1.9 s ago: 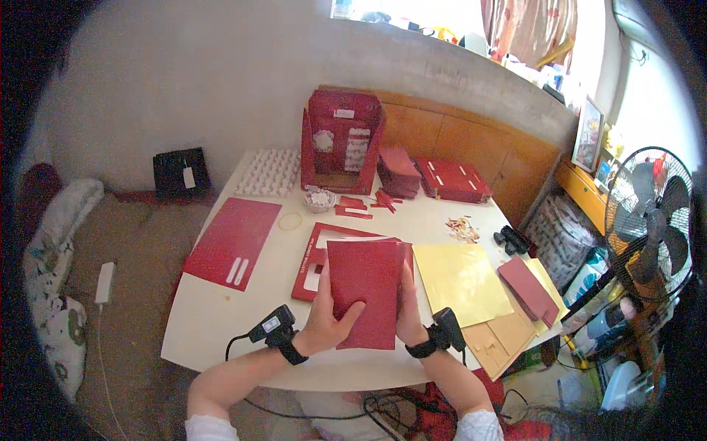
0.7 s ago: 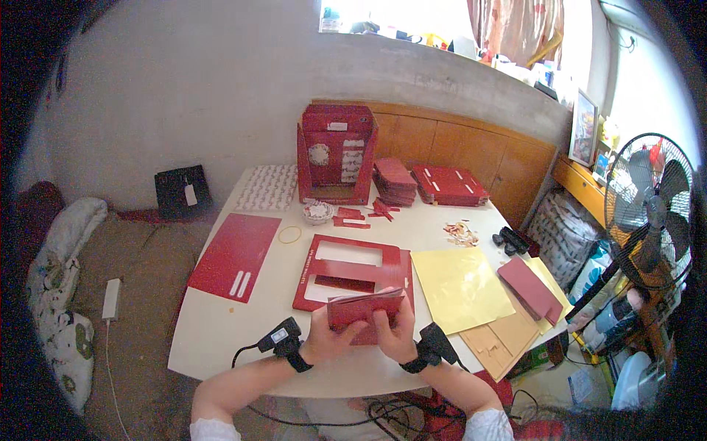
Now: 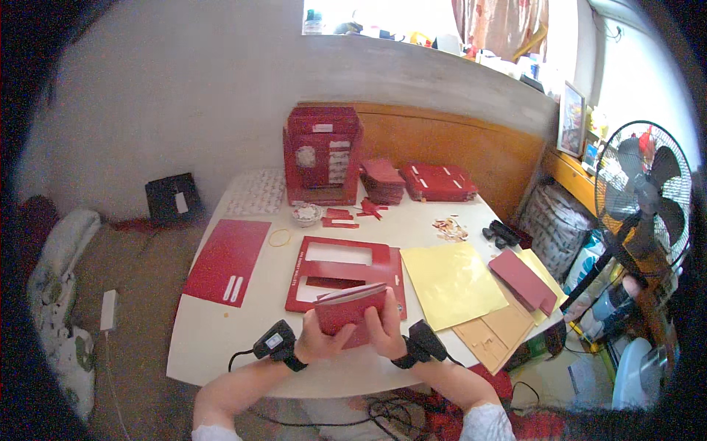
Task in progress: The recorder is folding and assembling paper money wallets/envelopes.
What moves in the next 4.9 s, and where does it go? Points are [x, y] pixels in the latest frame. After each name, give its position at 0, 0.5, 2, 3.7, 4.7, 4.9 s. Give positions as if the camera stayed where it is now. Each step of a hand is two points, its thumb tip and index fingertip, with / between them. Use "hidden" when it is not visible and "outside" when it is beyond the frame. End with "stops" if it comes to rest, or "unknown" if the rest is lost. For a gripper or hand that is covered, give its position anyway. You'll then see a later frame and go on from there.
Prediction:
red paper envelope stack: [350, 313] [351, 315] [357, 319] [361, 326] stops
glossy yellow sheet: [453, 283] [453, 283] [456, 278] [454, 252] stops
left hand: [353, 326]/[351, 307] [347, 308]/[348, 290] [354, 304]/[355, 297] [361, 314]/[362, 304] stops
right hand: [369, 307]/[372, 290] [360, 295]/[362, 283] [468, 315]/[463, 300] [463, 280]/[462, 275] [462, 286]/[459, 283] [462, 286]/[460, 282]

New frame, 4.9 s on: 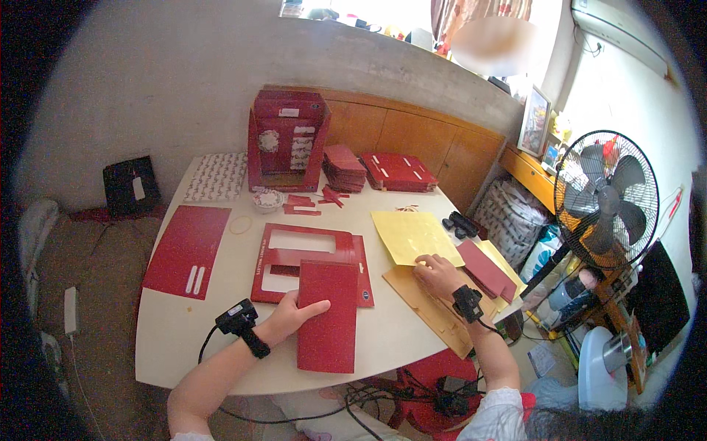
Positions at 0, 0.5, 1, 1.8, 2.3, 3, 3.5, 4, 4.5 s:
red paper envelope stack: [328, 315] [327, 316] hidden hidden [328, 315] [326, 306] [324, 301] stops
small adhesive square: hidden hidden hidden hidden [408, 264] [344, 294] [327, 292] stops
right hand: [423, 274]/[421, 270] [422, 275]/[421, 270] [424, 276]/[425, 274] [423, 273]/[426, 273] [414, 265]/[414, 264] [351, 294]/[350, 293] [330, 292]/[336, 289] stops

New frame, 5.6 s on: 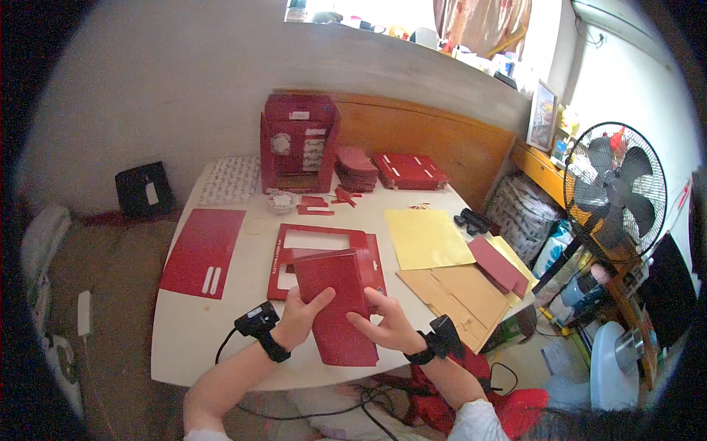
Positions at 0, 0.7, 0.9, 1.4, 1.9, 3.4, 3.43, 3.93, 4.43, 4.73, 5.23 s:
red paper envelope stack: [337, 306] [325, 290] [332, 297] [335, 303] [334, 301] [336, 295] [336, 295] [327, 282] [326, 281] [327, 282] [327, 291]
small adhesive square: hidden hidden hidden hidden hidden hidden hidden [351, 285] [327, 275] [326, 276] [325, 281]
left hand: [331, 289]/[335, 279] [332, 295]/[335, 278] [323, 285]/[330, 280] [330, 288]/[333, 283] [328, 286]/[334, 284] [328, 283]/[330, 277] [329, 283]/[331, 276] [323, 281]/[318, 266] stops
right hand: [349, 316]/[349, 299] [342, 313]/[343, 298] [358, 306]/[353, 297] [439, 275]/[434, 272] [439, 274]/[437, 273] [436, 271]/[439, 268] [436, 271]/[439, 268] [355, 287]/[358, 283] [331, 276]/[335, 273] [329, 277]/[337, 273] [334, 280]/[359, 281]

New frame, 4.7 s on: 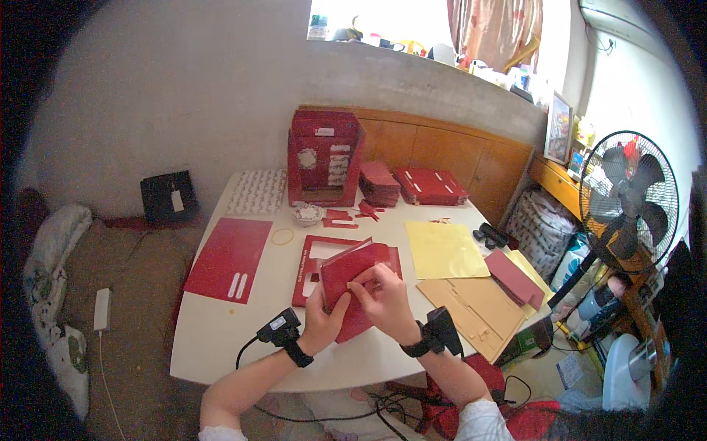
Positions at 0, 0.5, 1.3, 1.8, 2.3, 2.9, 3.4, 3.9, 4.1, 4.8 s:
red paper envelope stack: [350, 290] [350, 299] [359, 302] [360, 302] [362, 303] [363, 312] [359, 313] [357, 312] [359, 312] [339, 292]
small adhesive square: [349, 284] [348, 289] [358, 283] [359, 282] [360, 284] [363, 294] [359, 296] [356, 294] [358, 295] [331, 275]
left hand: [348, 293]/[344, 276] [346, 291]/[343, 279] [355, 297]/[352, 283] [360, 302]/[357, 284] [360, 302]/[358, 286] [354, 305]/[356, 298] [352, 307]/[354, 300] [350, 306]/[352, 300] [351, 306]/[354, 301] [328, 287]/[332, 282]
right hand: [352, 285]/[360, 282] [357, 288]/[380, 290] [364, 290]/[364, 284] [368, 291]/[367, 283] [368, 290]/[368, 285] [399, 225]/[404, 226] [401, 218]/[406, 221] [404, 218]/[403, 218] [407, 216]/[404, 218] [320, 224]/[319, 213]

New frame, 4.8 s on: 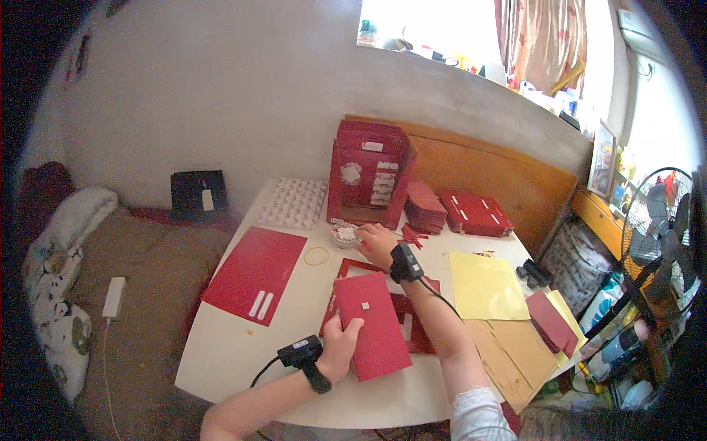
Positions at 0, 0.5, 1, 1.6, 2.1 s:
round floral paper label: [346, 233] [344, 232] [343, 226] [415, 299] [406, 316]
right hand: [358, 246]/[358, 234] [354, 244]/[353, 241] [360, 235]/[364, 232] [433, 295]/[424, 285] [406, 324]/[414, 292]

